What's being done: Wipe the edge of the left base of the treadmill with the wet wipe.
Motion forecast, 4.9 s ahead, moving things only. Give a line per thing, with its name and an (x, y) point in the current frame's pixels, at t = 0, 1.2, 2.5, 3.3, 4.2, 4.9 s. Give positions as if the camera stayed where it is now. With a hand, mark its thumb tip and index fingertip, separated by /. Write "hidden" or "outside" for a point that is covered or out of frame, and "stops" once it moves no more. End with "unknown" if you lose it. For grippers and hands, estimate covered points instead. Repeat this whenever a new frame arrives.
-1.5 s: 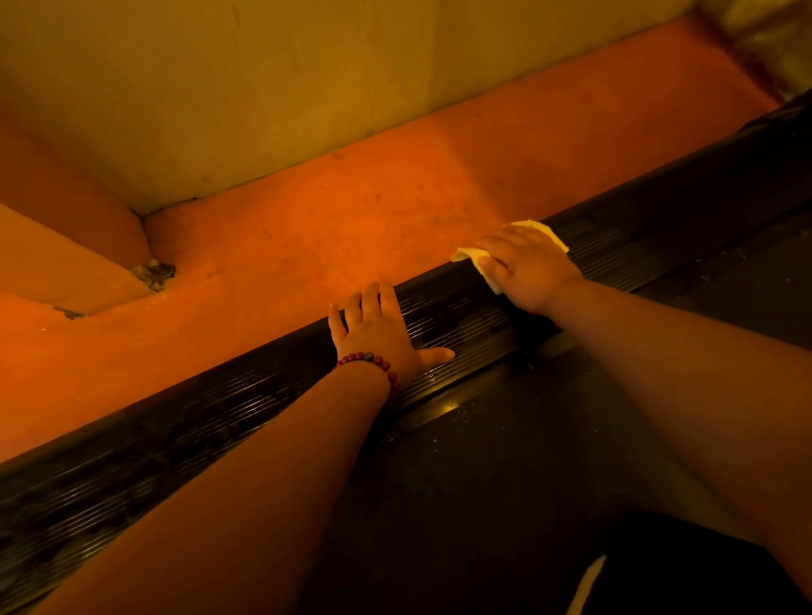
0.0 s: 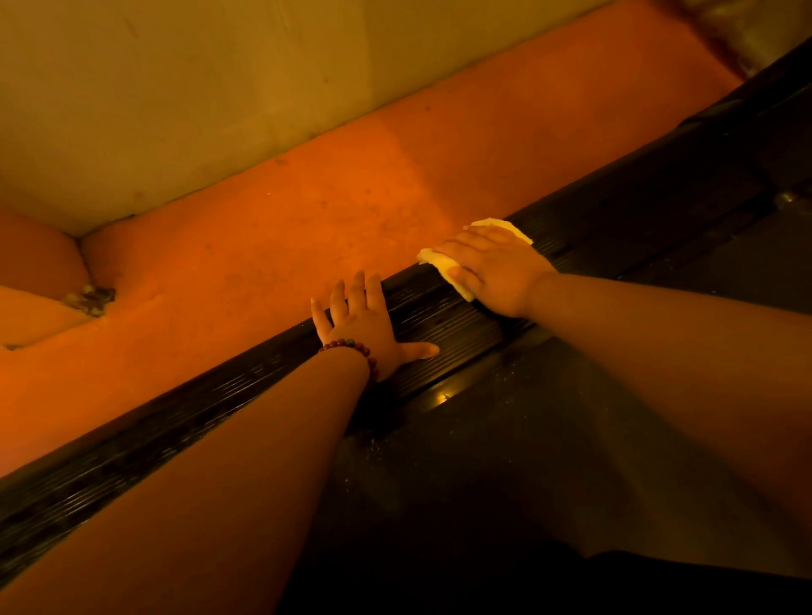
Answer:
white wet wipe: (472, 249) (517, 223) (559, 206) (567, 204) (606, 183) (622, 174)
left hand: (436, 345)/(370, 269) (502, 322)/(437, 236) (506, 323)/(446, 236) (564, 287)/(504, 203) (566, 290)/(505, 203) (604, 267)/(549, 180)
right hand: (451, 264)/(438, 240) (492, 233)/(484, 211) (534, 217)/(521, 198) (540, 219)/(525, 197) (578, 191)/(564, 175) (590, 181)/(579, 164)

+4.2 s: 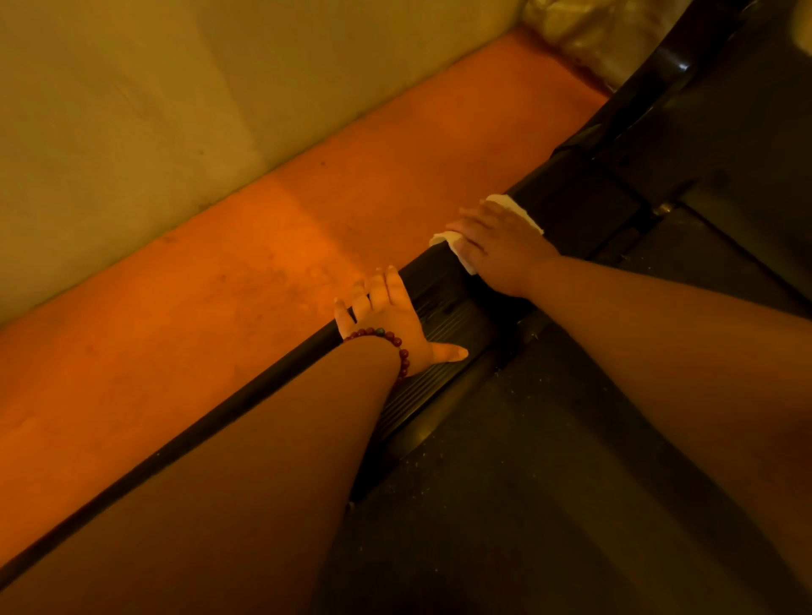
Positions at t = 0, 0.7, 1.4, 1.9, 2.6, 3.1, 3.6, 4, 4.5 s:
white wet wipe: (485, 226) (500, 213) (530, 190) (548, 180) (539, 202) (557, 185) (561, 186) (546, 225) (445, 311)
left hand: (465, 348)/(386, 262) (500, 314)/(428, 230) (521, 293)/(443, 222) (533, 280)/(463, 206) (532, 282)/(464, 205) (549, 272)/(479, 197) (549, 269)/(482, 194) (517, 296)/(466, 223) (403, 411)/(371, 329)
right hand: (457, 239)/(444, 222) (470, 226)/(458, 207) (502, 198)/(492, 178) (520, 190)/(515, 165) (512, 221)/(513, 184) (531, 200)/(527, 171) (532, 206)/(532, 173) (521, 247)/(523, 202) (419, 345)/(416, 287)

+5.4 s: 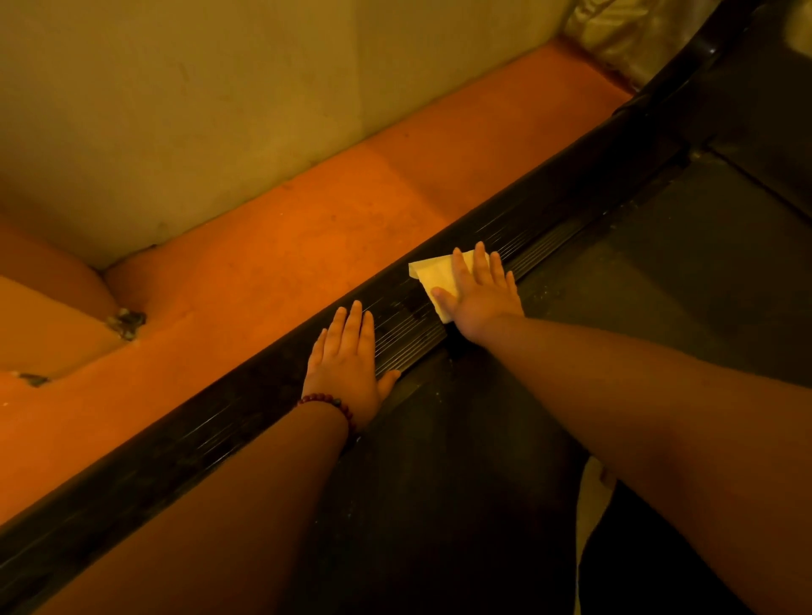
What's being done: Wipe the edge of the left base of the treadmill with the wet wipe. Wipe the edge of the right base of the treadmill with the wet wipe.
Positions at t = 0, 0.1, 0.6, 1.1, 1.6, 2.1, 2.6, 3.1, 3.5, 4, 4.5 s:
white wet wipe: (444, 276) (441, 277) (421, 312) (507, 300) hidden hidden hidden hidden hidden hidden hidden
left hand: (399, 360)/(366, 301) (400, 360)/(368, 300) (394, 351)/(367, 289) (473, 334)/(460, 225) unknown
right hand: (435, 288)/(456, 246) (436, 286)/(454, 248) (450, 330)/(437, 279) (546, 328)/(514, 255) unknown

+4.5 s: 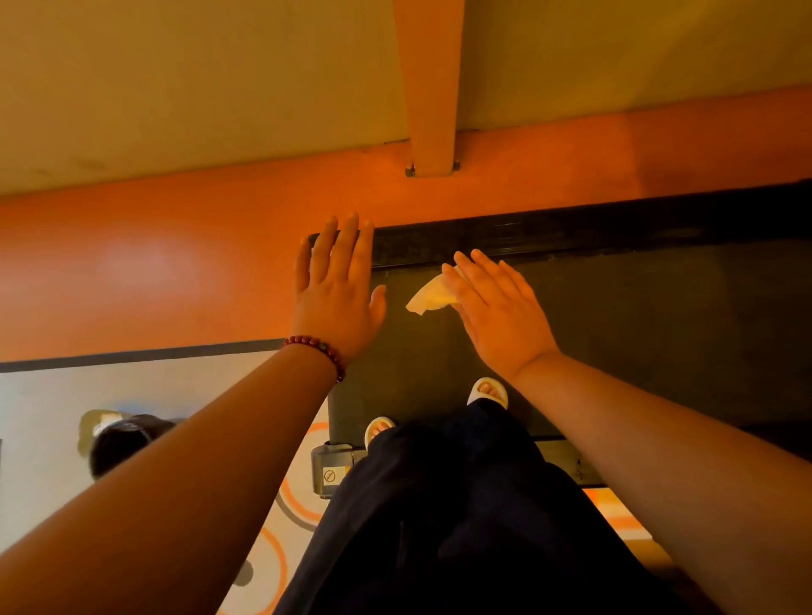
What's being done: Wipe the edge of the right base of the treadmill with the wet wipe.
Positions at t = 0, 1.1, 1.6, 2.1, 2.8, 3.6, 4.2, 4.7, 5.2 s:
white wet wipe: (433, 294) (389, 309) (393, 320) (380, 380) (422, 494) (545, 545) outside outside (665, 606)
left hand: (380, 285)/(361, 220) (339, 320)/(316, 270) (363, 321)/(348, 281) (351, 405)/(335, 375) (388, 497)/(382, 470) (527, 575)/(539, 551) outside outside outside
right hand: (461, 306)/(452, 266) (419, 316)/(398, 282) (419, 329)/(403, 301) (400, 385)/(389, 364) (444, 503)/(433, 478) (565, 576)/(568, 544) outside outside outside/(706, 602)

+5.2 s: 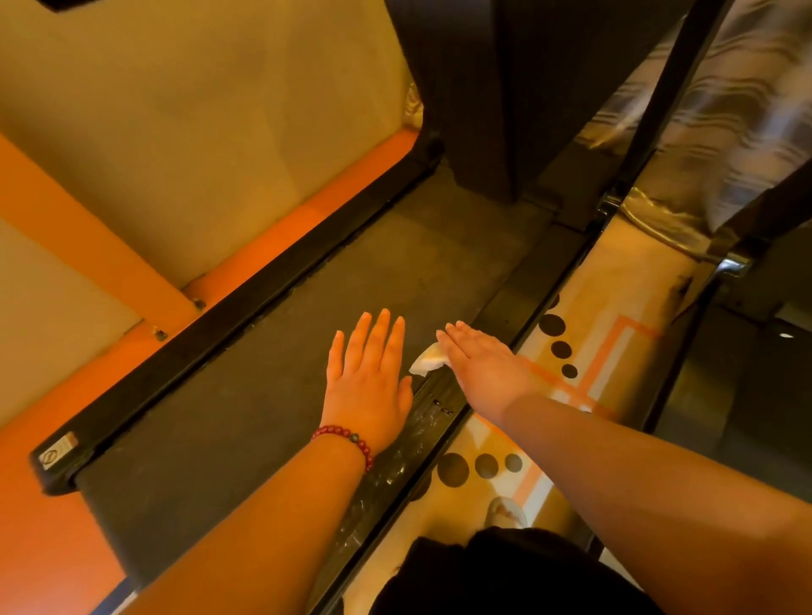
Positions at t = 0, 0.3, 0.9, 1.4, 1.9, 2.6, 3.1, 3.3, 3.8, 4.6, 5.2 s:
white wet wipe: (430, 359) (373, 377) (334, 403) (366, 403) (382, 387) (420, 382) (444, 364) (450, 354) (471, 331) (505, 298) (531, 277)
left hand: (413, 364)/(396, 305) (341, 393)/(319, 335) (298, 433)/(262, 395) (339, 430)/(311, 403) (370, 406)/(348, 383) (415, 404)/(397, 381) (435, 381)/(417, 361) (442, 372)/(426, 353) (465, 349)/(448, 330) (495, 315)/(481, 297) (521, 293)/(507, 277)
right hand: (458, 365)/(437, 318) (404, 376)/(378, 335) (363, 397)/(327, 369) (384, 396)/(360, 380) (397, 384)/(379, 370) (437, 381)/(421, 367) (459, 363)/(444, 350) (465, 353)/(450, 340) (485, 329)/(469, 318) (520, 299)/(504, 286) (542, 280)/(529, 271)

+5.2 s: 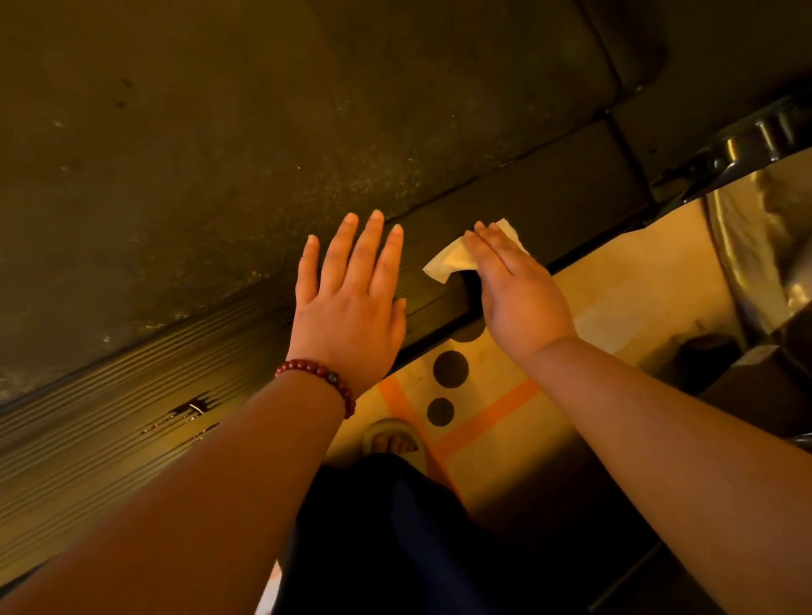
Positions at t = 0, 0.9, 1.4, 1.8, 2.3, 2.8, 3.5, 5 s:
white wet wipe: (462, 254) (568, 194) (578, 182) (596, 186) (620, 188) (688, 164) (749, 149) (708, 147)
left hand: (398, 298)/(385, 227) (526, 217)/(527, 150) (558, 201)/(552, 136) (556, 206)/(549, 153) (590, 218)/(579, 155) (657, 170)/(655, 119) (653, 169)/(652, 124) (630, 157)/(622, 117)
right hand: (485, 278)/(468, 232) (569, 208)/(562, 180) (587, 195)/(575, 164) (609, 202)/(590, 166) (645, 203)/(636, 158) (685, 184)/(694, 140) (712, 172)/(724, 130) (677, 167)/(682, 124)

